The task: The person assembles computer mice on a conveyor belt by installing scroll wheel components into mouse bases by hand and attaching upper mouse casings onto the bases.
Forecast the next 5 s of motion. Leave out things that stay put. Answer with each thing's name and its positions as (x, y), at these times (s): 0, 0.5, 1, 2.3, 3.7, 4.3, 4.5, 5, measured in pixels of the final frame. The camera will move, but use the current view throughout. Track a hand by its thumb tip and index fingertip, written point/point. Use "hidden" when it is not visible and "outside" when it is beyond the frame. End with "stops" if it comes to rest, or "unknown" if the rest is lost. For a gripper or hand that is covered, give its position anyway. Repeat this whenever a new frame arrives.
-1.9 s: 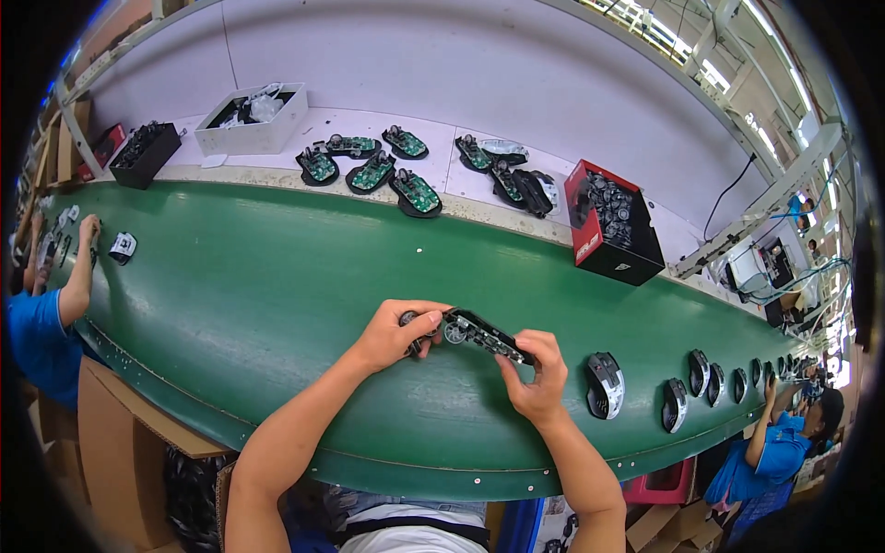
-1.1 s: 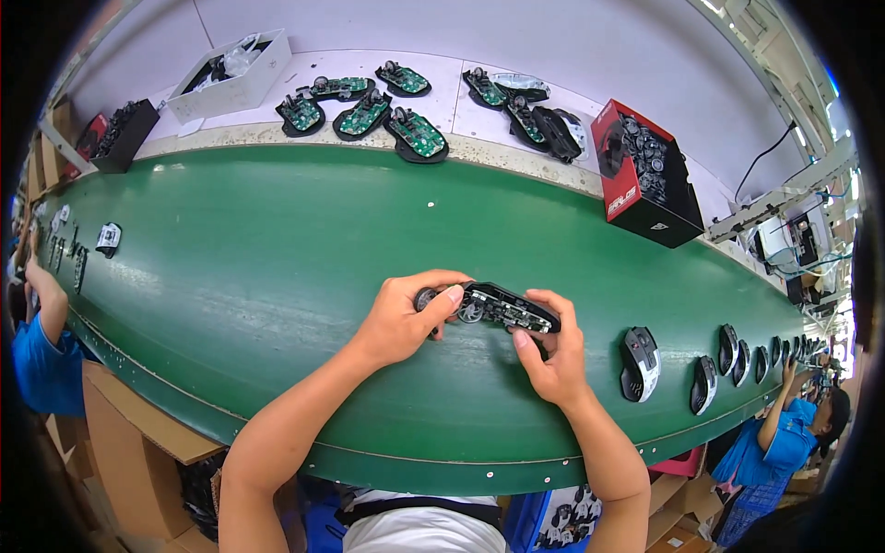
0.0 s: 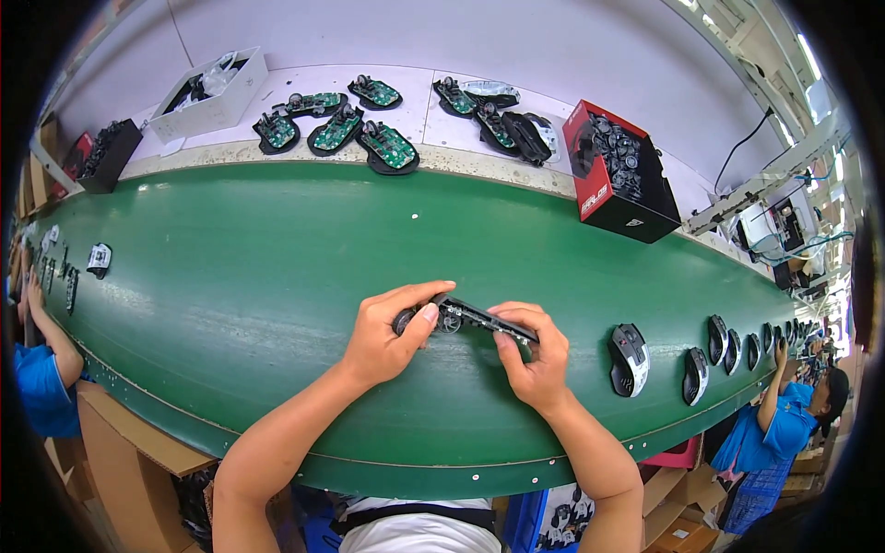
black mouse base with green circuit board: (484, 319) (488, 320) (490, 322) (490, 327) (489, 329) (485, 351) (481, 353) (492, 358)
bunch of scroll wheels: (408, 322) (409, 324) hidden (418, 324) (425, 328) (439, 339) (442, 340) (447, 345)
right hand: (495, 333)/(504, 314) (493, 339)/(505, 315) (494, 336)/(505, 318) (508, 312)/(509, 282) (485, 343)/(508, 275) (480, 347)/(495, 288) (482, 346)/(489, 293) (489, 339)/(500, 292)

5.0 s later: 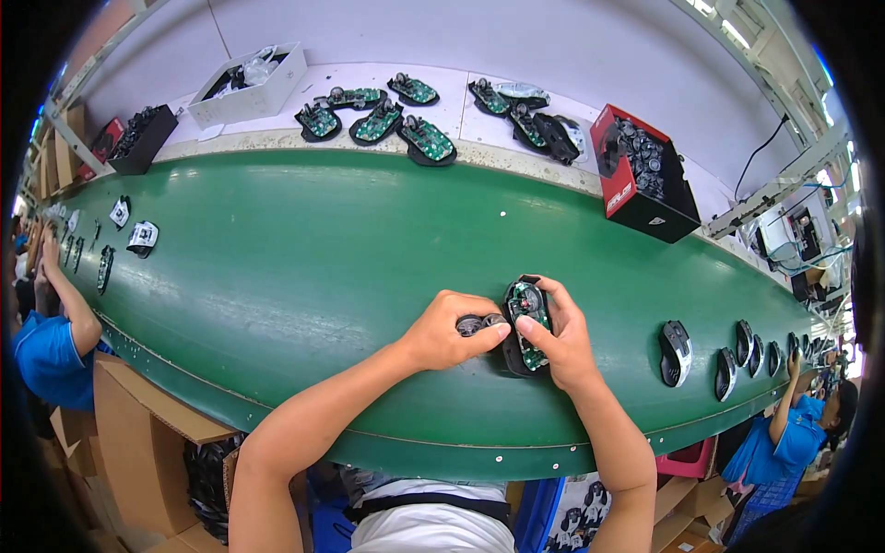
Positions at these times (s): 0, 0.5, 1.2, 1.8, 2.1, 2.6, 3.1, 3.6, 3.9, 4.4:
black mouse base with green circuit board: (527, 325) (554, 284) (439, 119) (462, 99) (423, 97) stops
bunch of scroll wheels: (478, 325) (475, 309) (456, 302) (428, 241) (450, 255) (494, 325) (491, 347) hidden hidden hidden
left hand: (505, 331)/(496, 333) (500, 305)/(498, 321) (491, 304)/(478, 302) (449, 224)/(452, 250) (444, 224)/(453, 243) (508, 307)/(514, 297) (502, 329)/(520, 311) (503, 309)/(530, 311) (497, 311)/(512, 329) (499, 299)/(517, 313)
right hand: (519, 320)/(530, 278) (526, 264)/(543, 234) (423, 165)/(439, 128) (442, 125)/(458, 107) (467, 251)/(462, 241) (477, 347)/(493, 297) (489, 365)/(487, 329) (480, 390)/(497, 336) (491, 363)/(499, 333) (487, 359)/(491, 329)

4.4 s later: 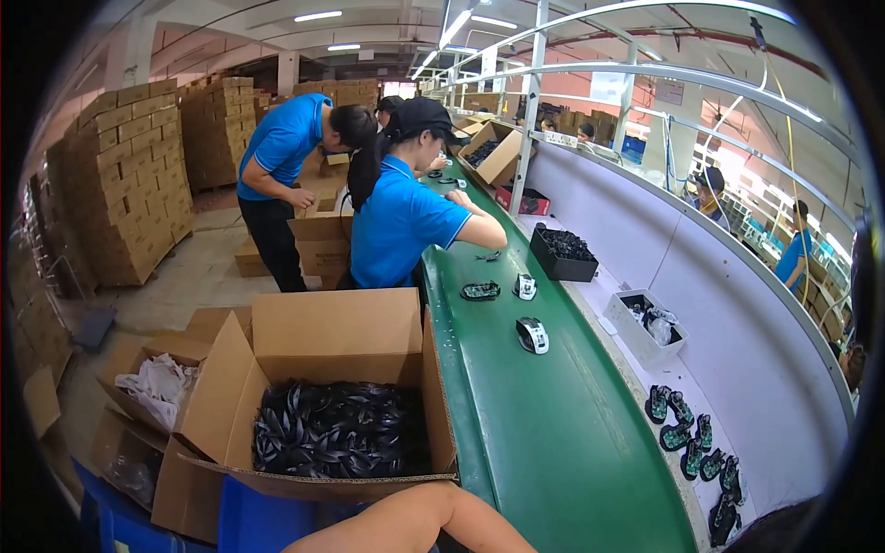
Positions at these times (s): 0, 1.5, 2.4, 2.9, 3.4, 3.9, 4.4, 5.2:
bunch of scroll wheels: hidden outside outside outside outside outside (524, 512) (523, 540)
black mouse base with green circuit board: (480, 292) (480, 292) (480, 292) (480, 292) (480, 292) (480, 292) (480, 292) (599, 515)
left hand: outside outside outside outside outside outside (539, 513)/(545, 506) (533, 549)/(543, 541)
right hand: outside outside outside outside outside outside (505, 344)/(504, 320) outside/(585, 550)

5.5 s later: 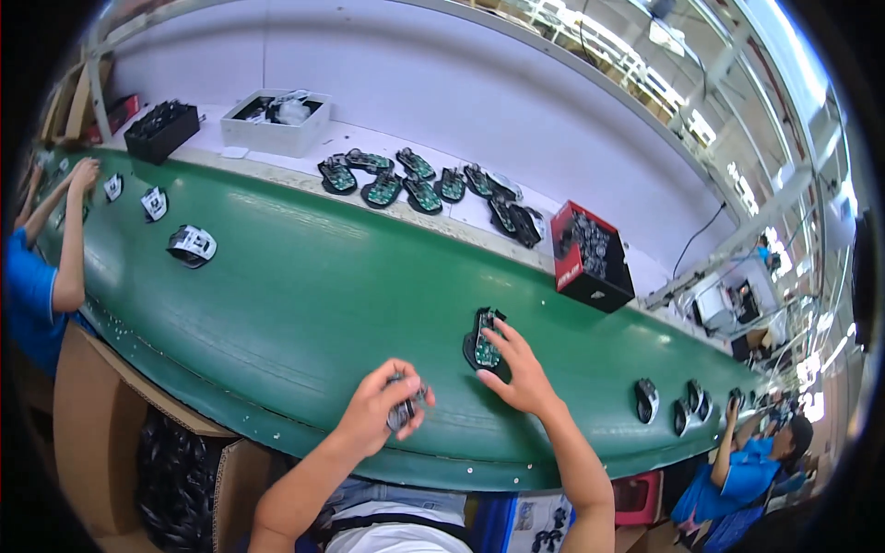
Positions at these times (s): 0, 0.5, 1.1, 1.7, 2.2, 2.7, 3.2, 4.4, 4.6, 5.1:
bunch of scroll wheels: (405, 405) (438, 376) (429, 351) hidden hidden (407, 313) (434, 328) (422, 322) (425, 325) (432, 327)
black mouse base with green circuit board: (485, 343) (465, 389) (465, 389) (471, 386) (474, 388) (453, 396) stops
black and silver upper mouse casing: (192, 245) (192, 245) (192, 245) (192, 245) (192, 245) (192, 245) (214, 253) (486, 385) (479, 388) (491, 389)
single scroll wheel: hidden (478, 370) (458, 357) (459, 360) (465, 367) (454, 370) (454, 370) hidden hidden hidden
left hand: (412, 377)/(413, 379) (459, 356)/(459, 364) (440, 345)/(438, 341) (446, 375)/(452, 364) (443, 381)/(459, 366) (420, 312)/(421, 307) (439, 324)/(438, 321) (434, 323)/(433, 321) (436, 325)/(435, 324) (440, 329)/(440, 326)
right hand: (482, 372)/(487, 340) (459, 388)/(467, 357) (478, 375)/(478, 353) (477, 374)/(470, 358) (479, 380)/(465, 346) (470, 354)/(468, 322) (218, 267)/(213, 226) (472, 394)/(492, 361) (478, 387)/(491, 358) (501, 369)/(491, 347)

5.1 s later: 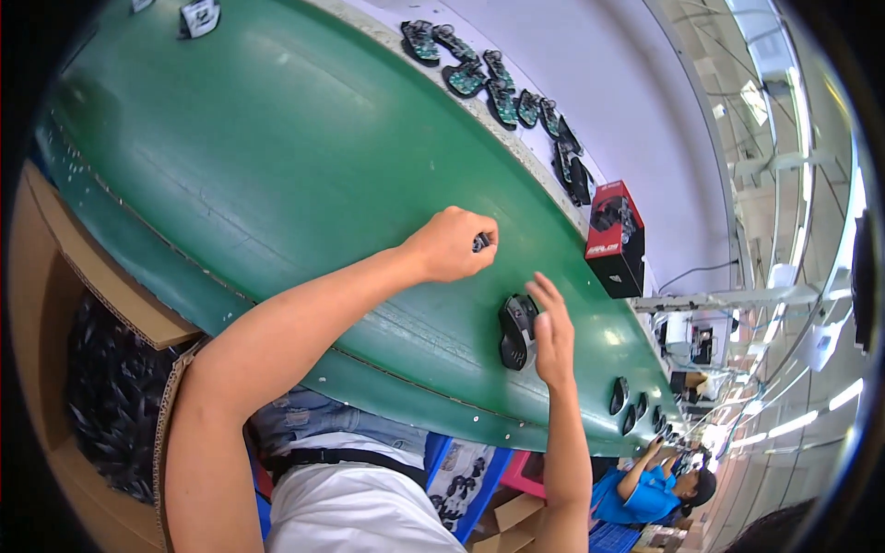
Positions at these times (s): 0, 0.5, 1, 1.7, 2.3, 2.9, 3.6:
bunch of scroll wheels: (481, 242) (493, 243) (482, 247) (477, 259) (475, 262) (473, 268) (474, 270)
black mouse base with green circuit board: (516, 343) (516, 343) (516, 343) (532, 347) (554, 342) (552, 345) (557, 350)
left hand: (491, 248)/(489, 244) (498, 252)/(495, 249) (490, 257)/(487, 254) (487, 264)/(484, 260) (488, 266)/(485, 263) (487, 271)/(484, 267) (488, 275)/(485, 272)
right hand: (538, 314)/(531, 285) (520, 292)/(521, 262) (563, 295)/(550, 282) (524, 328)/(533, 306) (515, 336)/(538, 310) (517, 340)/(541, 314) (524, 347)/(544, 319)

